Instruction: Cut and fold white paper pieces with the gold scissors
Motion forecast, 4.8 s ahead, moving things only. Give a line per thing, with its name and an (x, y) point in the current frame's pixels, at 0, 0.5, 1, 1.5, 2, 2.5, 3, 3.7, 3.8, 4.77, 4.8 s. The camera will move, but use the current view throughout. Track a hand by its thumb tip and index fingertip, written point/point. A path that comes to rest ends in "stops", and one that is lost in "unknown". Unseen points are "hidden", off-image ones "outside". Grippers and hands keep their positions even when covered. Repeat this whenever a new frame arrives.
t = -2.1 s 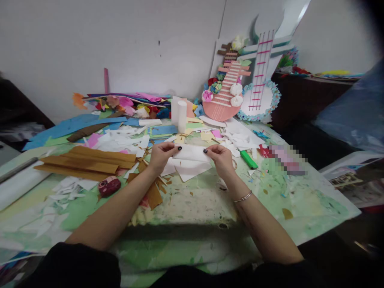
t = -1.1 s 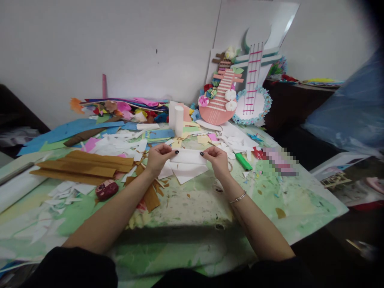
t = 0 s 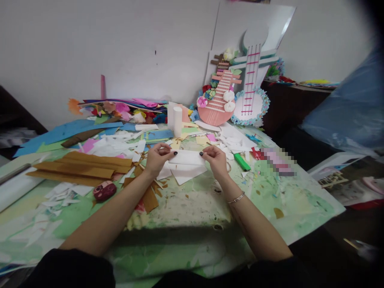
left hand: (177, 153)/(171, 149) (178, 154)/(174, 152) (179, 154)/(174, 153) (179, 155)/(175, 154) (184, 161)/(182, 160) (186, 160)/(183, 150) (187, 159)/(183, 159) (186, 159)/(185, 153) (183, 156)/(180, 152) (189, 158)/(185, 157) (188, 158)/(185, 157)
right hand: (201, 153)/(204, 152) (201, 155)/(200, 152) (202, 155)/(202, 153) (201, 155)/(201, 152) (192, 163)/(190, 162) (192, 158)/(190, 160) (195, 155)/(194, 156) (189, 161)/(190, 163) (189, 161)/(190, 163) (193, 157)/(192, 158) (193, 156)/(193, 157)

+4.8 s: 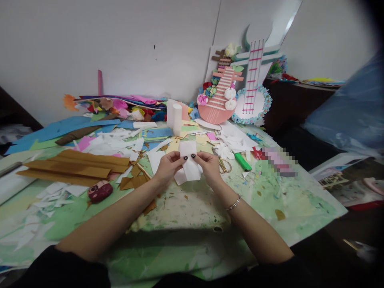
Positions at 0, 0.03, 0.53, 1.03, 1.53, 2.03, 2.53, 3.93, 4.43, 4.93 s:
white crepe paper piece: (190, 162) (189, 161) (193, 162) (197, 161) (193, 160) (191, 158) (188, 162) (182, 156) (169, 152) (166, 154)
gold scissors: (223, 163) (223, 163) (223, 163) (223, 163) (223, 163) (223, 163) (223, 163) (223, 163) (218, 160) (215, 159)
left hand: (189, 158)/(185, 156) (188, 158)/(184, 156) (192, 163)/(188, 162) (192, 165)/(188, 165) (192, 165)/(190, 164) (191, 166)/(189, 163) (186, 159)/(187, 157) (188, 157)/(188, 158) (166, 146)/(164, 143) (167, 148)/(167, 145)
right hand: (193, 156)/(192, 157) (193, 156)/(193, 157) (195, 155)/(194, 156) (204, 149)/(203, 151) (194, 155)/(195, 156) (193, 156)/(193, 160) (189, 161)/(190, 164) (185, 167)/(182, 165) (221, 164)/(220, 157) (213, 160)/(215, 152)

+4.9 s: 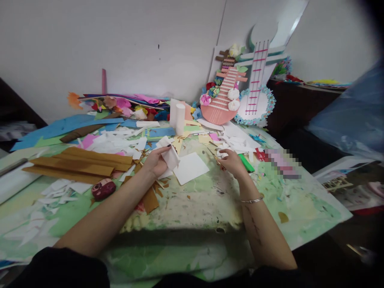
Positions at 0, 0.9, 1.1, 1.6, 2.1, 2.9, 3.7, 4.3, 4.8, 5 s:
white crepe paper piece: (169, 154) (166, 152) (168, 152) (174, 150) (174, 150) (171, 149) (177, 153) (180, 157) stops
gold scissors: (218, 159) (195, 171) (194, 170) (196, 165) (196, 164) (193, 167) stops
left hand: (170, 148)/(170, 144) (168, 146)/(169, 142) (170, 146)/(170, 140) (181, 152)/(179, 142) (183, 154)/(180, 145) (181, 153)/(178, 145) (186, 160)/(185, 153) (189, 165)/(188, 154) stops
right hand: (216, 161)/(217, 153) (201, 165)/(189, 183) (201, 164)/(187, 180) (204, 162)/(187, 173) (206, 165)/(189, 173) (198, 165)/(186, 175) (203, 168)/(191, 177) (201, 166)/(192, 169) (201, 165)/(191, 165) (198, 168)/(191, 168)

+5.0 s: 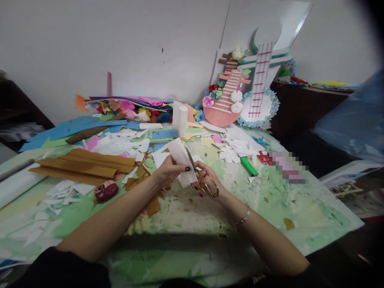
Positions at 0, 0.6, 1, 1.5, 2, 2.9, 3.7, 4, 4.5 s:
white crepe paper piece: (182, 160) (183, 163) (183, 164) (185, 168) (182, 167) (190, 174) (188, 174) (185, 170) (156, 161)
gold scissors: (197, 172) (198, 172) (197, 172) (197, 172) (195, 174) (199, 172) (197, 172) (207, 162) (228, 153)
left hand: (190, 168)/(191, 159) (186, 156)/(184, 153) (186, 157)/(184, 154) (189, 161)/(188, 157) (181, 154)/(183, 152) (186, 160)/(186, 160) (187, 161)/(187, 159) (184, 156)/(183, 152) (165, 151)/(163, 148)
right hand: (200, 172)/(193, 171) (201, 173)/(193, 170) (198, 173)/(193, 168) (195, 176)/(194, 168) (193, 176)/(192, 170) (198, 176)/(193, 168) (197, 177)/(194, 168) (207, 161)/(207, 158) (221, 150)/(226, 151)

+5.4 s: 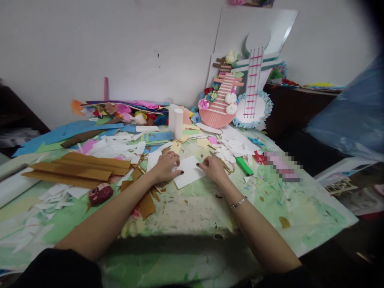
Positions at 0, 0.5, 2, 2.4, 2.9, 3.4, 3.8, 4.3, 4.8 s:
white crepe paper piece: (189, 172) (188, 169) (186, 161) (190, 162) (182, 163) (187, 173) (188, 175) stops
left hand: (181, 172)/(179, 167) (171, 161)/(173, 162) (188, 170)/(184, 154) (183, 163)/(184, 163) (182, 159)/(181, 157) (190, 168)/(190, 166) (190, 170)/(189, 171) (190, 168)/(186, 165) (192, 170)/(192, 168)
right hand: (201, 164)/(205, 163) (200, 160)/(201, 155) (201, 160)/(197, 156) (203, 166)/(197, 157) (201, 167)/(200, 148) (201, 161)/(200, 162) stops

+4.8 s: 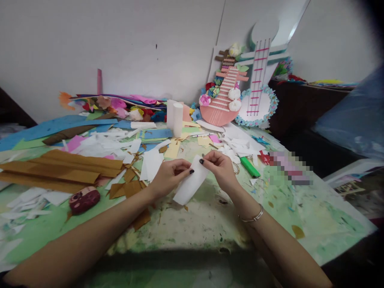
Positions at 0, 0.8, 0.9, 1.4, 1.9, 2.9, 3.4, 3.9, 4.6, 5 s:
white crepe paper piece: (192, 180) (191, 181) (191, 181) (190, 186) (191, 183) (185, 171) (181, 169) (181, 168) (183, 167) (180, 162)
left hand: (193, 171)/(193, 170) (193, 171)/(195, 173) (193, 172)/(195, 174) (194, 169)/(195, 170) (190, 162)/(189, 166) (178, 152)/(176, 158) (176, 149)/(175, 155) (178, 151)/(176, 156) (182, 150)/(181, 155) (178, 151)/(178, 158)
right hand: (202, 160)/(205, 163) (201, 160)/(206, 164) (201, 160)/(206, 164) (198, 165)/(201, 160) (201, 160)/(203, 156) (186, 171)/(186, 167) (188, 166)/(184, 169) (180, 178)/(178, 172) (183, 173)/(181, 173) (182, 173)/(185, 177)

